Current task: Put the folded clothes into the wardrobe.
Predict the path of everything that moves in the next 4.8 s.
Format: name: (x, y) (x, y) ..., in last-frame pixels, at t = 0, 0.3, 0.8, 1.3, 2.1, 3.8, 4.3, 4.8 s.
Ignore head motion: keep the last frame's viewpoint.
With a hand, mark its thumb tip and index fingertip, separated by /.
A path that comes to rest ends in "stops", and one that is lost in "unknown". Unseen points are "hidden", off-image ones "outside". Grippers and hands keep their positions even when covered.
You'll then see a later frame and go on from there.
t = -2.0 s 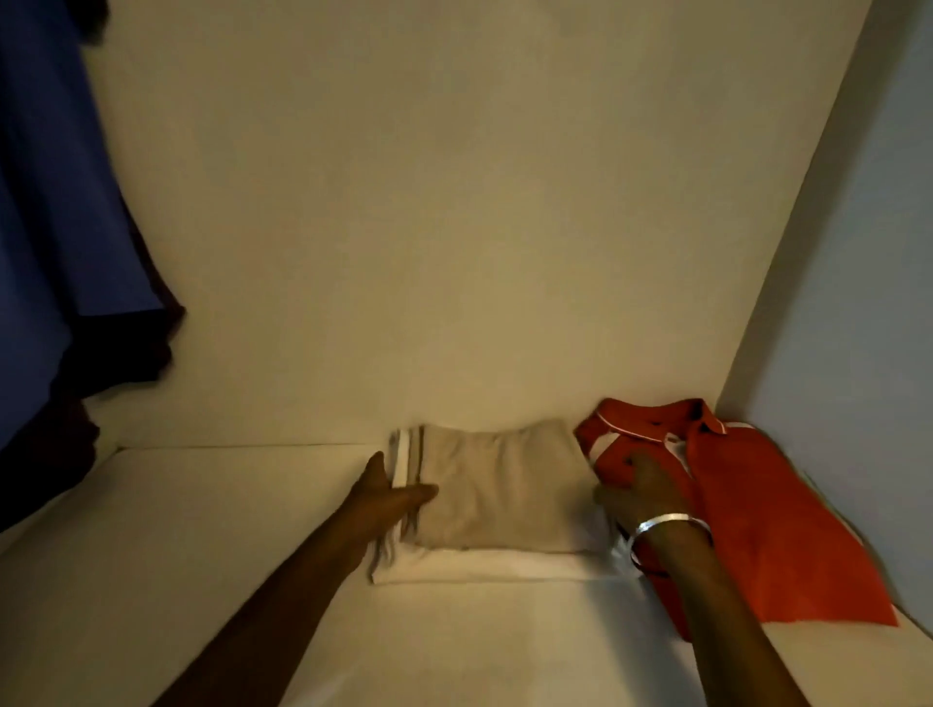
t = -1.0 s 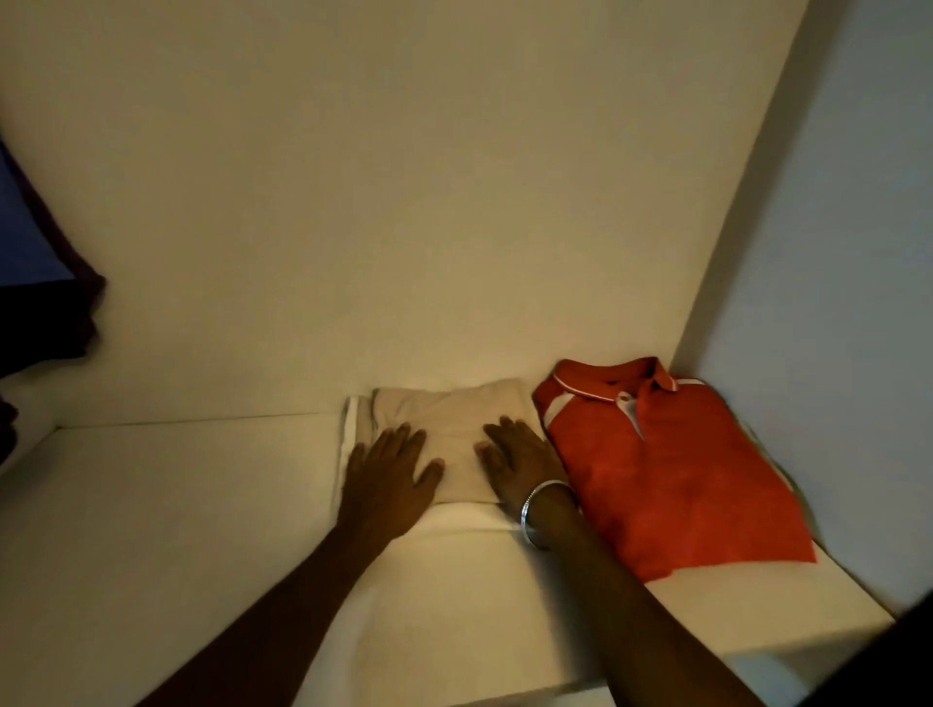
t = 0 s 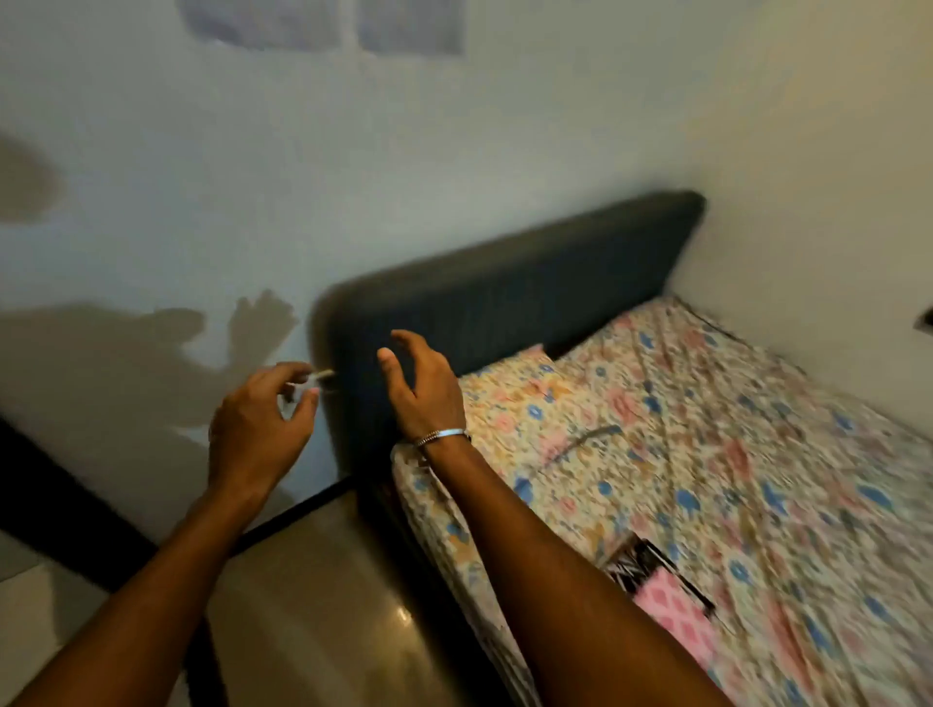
folded pink and black patterned cloth stack: (666, 605) (666, 605) (666, 605) (654, 616) (637, 599) (135, 593) outside outside
left hand: (315, 393)/(313, 371) (565, 473)/(568, 463) (660, 608)/(665, 601) (639, 632)/(629, 613) (618, 604)/(590, 575) (269, 609)/(193, 611) outside outside
right hand: (385, 351)/(395, 336) (619, 462)/(617, 448) (705, 634)/(708, 625) (671, 645)/(689, 660) (644, 625)/(656, 644) unknown

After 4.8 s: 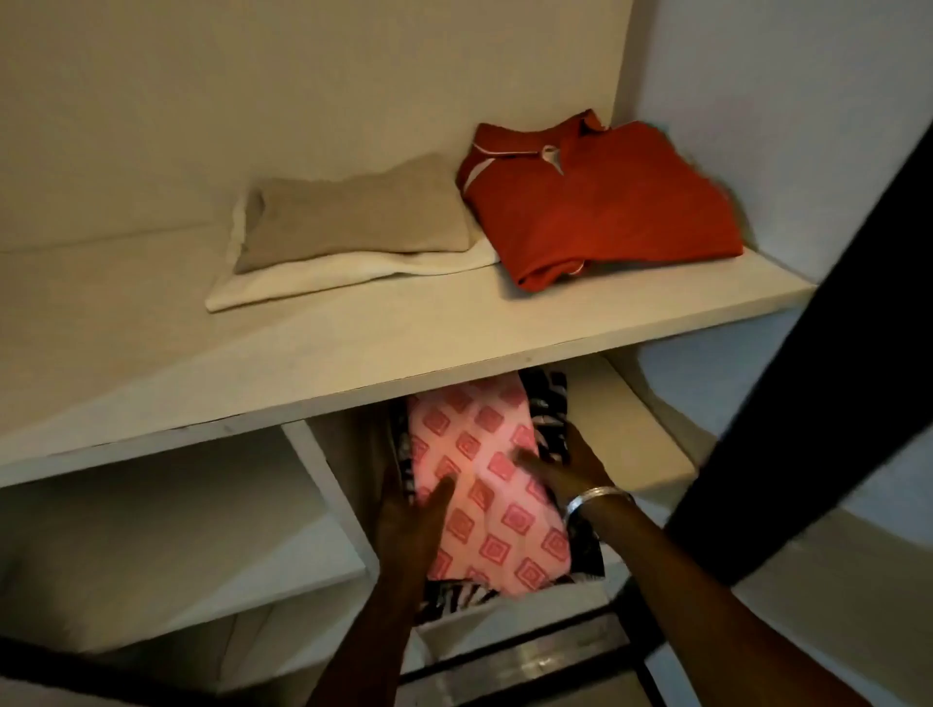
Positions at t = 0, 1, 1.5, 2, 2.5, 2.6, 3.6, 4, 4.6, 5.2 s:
folded pink and black patterned cloth stack: (485, 484) (435, 436) (400, 456) (339, 491) stops
left hand: (451, 485)/(426, 475) (426, 441)/(411, 408) unknown
right hand: (506, 460)/(536, 429) (449, 426)/(467, 395) unknown

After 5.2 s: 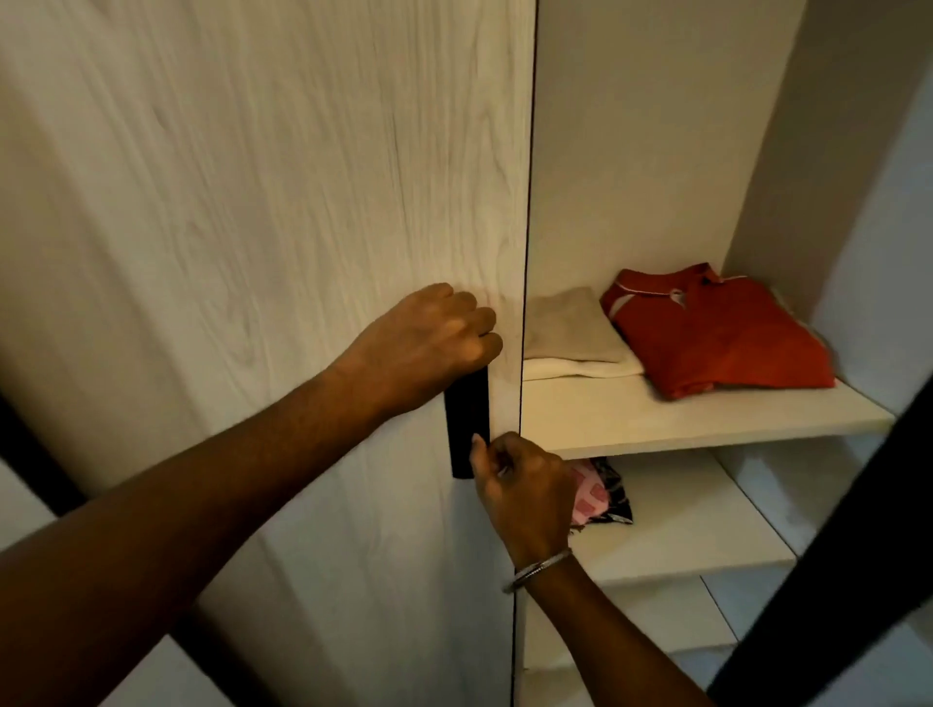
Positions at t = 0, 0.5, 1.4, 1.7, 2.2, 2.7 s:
light wood sliding wardrobe door: (299, 313) (416, 283) (655, 255) (659, 245) (697, 219) (760, 207)
left hand: (452, 337)/(454, 347) (584, 342)/(594, 346) (851, 329)/(881, 315) (844, 337)/(883, 332) (825, 316)/(835, 325) (887, 305)/(932, 320)
right hand: (475, 438)/(488, 466) (583, 430)/(593, 456) (788, 408)/(785, 431) (788, 408)/(794, 420) (789, 408)/(792, 421) (889, 399)/(888, 412)

